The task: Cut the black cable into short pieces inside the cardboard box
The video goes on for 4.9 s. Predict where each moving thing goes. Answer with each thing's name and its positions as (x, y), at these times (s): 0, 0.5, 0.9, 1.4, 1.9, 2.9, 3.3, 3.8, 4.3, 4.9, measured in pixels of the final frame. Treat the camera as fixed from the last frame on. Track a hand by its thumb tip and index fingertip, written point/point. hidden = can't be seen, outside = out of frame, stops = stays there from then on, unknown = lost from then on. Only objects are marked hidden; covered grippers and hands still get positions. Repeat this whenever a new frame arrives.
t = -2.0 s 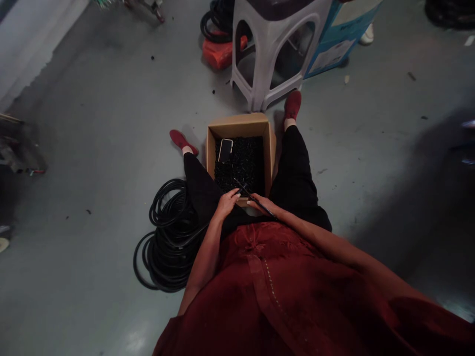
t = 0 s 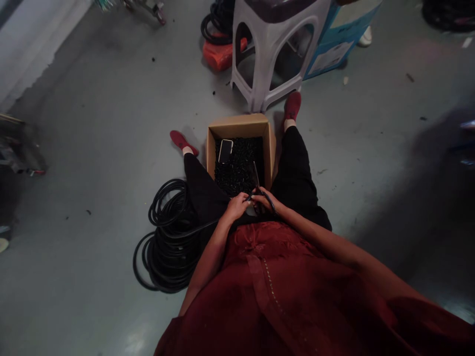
black-handled scissors: (259, 189) (263, 186) (262, 185) (248, 196) (248, 197) (250, 198) (249, 198) (252, 194) (259, 189) (262, 187)
left hand: (249, 203)/(250, 198) (247, 205)/(249, 200) (234, 195)/(236, 191) (229, 193)/(230, 188) (233, 195)/(234, 190) (236, 197)/(237, 194) (234, 197)/(237, 196) (233, 197)/(235, 194) (244, 205)/(247, 199) (246, 209)/(249, 202)
right hand: (252, 197)/(254, 193) (255, 193)/(258, 187) (254, 191)/(257, 189) (246, 207)/(246, 201) (246, 206)/(246, 200) (252, 205)/(250, 202) (252, 205)/(250, 202) (251, 201)/(252, 201) (251, 196)/(254, 193) (255, 195)/(257, 189)

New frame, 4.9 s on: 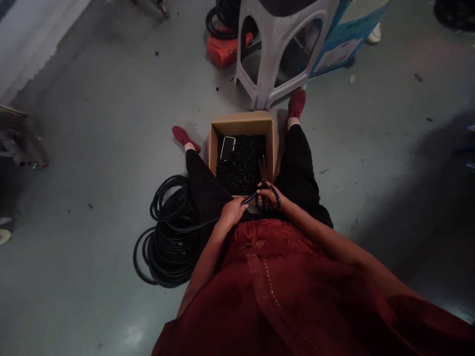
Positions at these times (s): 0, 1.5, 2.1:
black-handled scissors: (264, 184) (252, 193) (251, 193)
left hand: (248, 206)/(251, 199) (233, 193)/(234, 187) (233, 195)/(235, 190)
right hand: (256, 192)/(259, 186) (247, 202)/(248, 199) (248, 202)/(249, 200)

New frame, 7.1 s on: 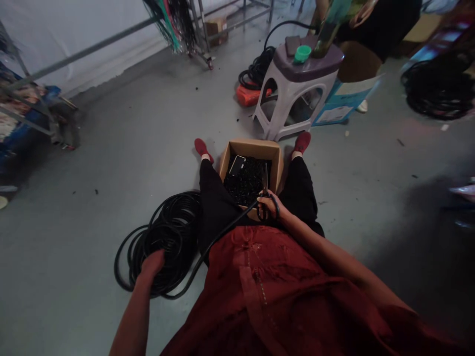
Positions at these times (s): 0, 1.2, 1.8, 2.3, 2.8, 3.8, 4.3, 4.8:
coiled black cable: (163, 245) hidden hidden (246, 188) (246, 190) (170, 242) stops
black-handled scissors: (266, 192) (262, 197) (265, 195) (263, 198) (261, 200) (258, 204) stops
right hand: (257, 199)/(261, 194) (258, 201)/(259, 201) (259, 204)/(262, 197) (257, 208)/(259, 197) (257, 209)/(258, 201) (256, 211)/(255, 206) (255, 212)/(254, 207) (257, 212)/(258, 207)

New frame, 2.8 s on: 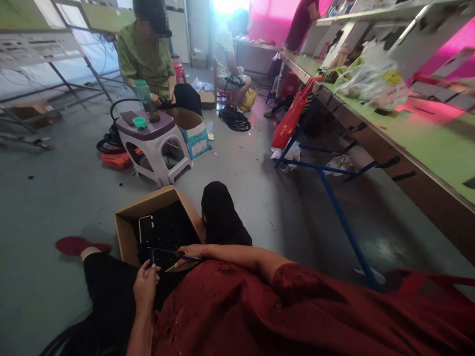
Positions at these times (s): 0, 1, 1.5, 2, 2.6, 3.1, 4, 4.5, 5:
coiled black cable: (153, 259) outside outside outside outside outside outside outside outside
black-handled scissors: (177, 254) (176, 260) (179, 262) (179, 260) (179, 260) (180, 258) (177, 262) stops
left hand: (155, 265)/(151, 259) (162, 268)/(162, 261) (161, 271)/(163, 262) (162, 271)/(164, 261) (163, 270)/(164, 261) (167, 271)/(166, 264) (158, 273)/(157, 268) (163, 274)/(164, 267) (163, 274)/(165, 270)
right hand: (175, 268)/(176, 256) (176, 270)/(176, 264) (176, 272)/(175, 266) (180, 269)/(180, 263) (182, 267)/(182, 262) (182, 265)/(186, 261) (176, 271)/(179, 268) (176, 275)/(178, 266) (181, 270)/(182, 265)

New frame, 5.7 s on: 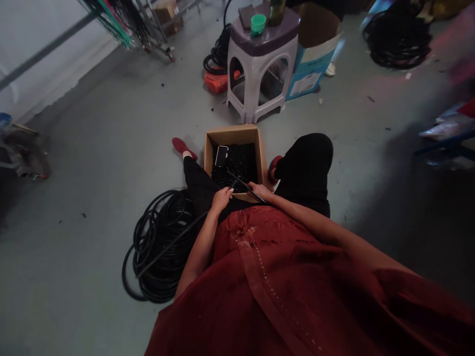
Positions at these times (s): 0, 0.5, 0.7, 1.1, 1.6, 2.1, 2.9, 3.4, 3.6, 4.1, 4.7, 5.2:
left hand: (232, 190)/(232, 195) (232, 190)/(231, 197) (232, 190)/(232, 197) (230, 189)/(231, 195) (227, 187)/(230, 192) (231, 190)/(233, 194) (233, 192)/(233, 191) (231, 192)/(232, 190) (229, 192)/(229, 187) stops

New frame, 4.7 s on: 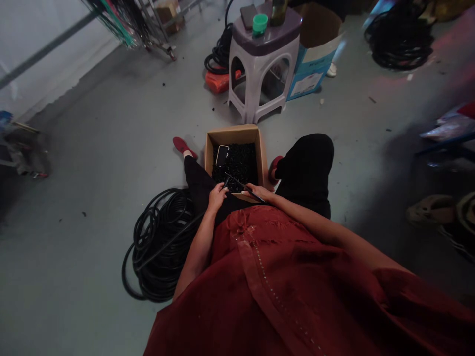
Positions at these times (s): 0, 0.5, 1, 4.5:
coiled black cable: (163, 244) (162, 244) (163, 243) (240, 181)
black-handled scissors: (246, 187) (244, 188) (245, 188) (259, 171)
left hand: (226, 189)/(226, 184) (227, 189)/(228, 184) (233, 190)/(233, 186) (237, 184)/(238, 182)
right hand: (242, 192)/(245, 191) (241, 195)/(243, 192) (241, 195)/(243, 190) (253, 180)/(254, 177)

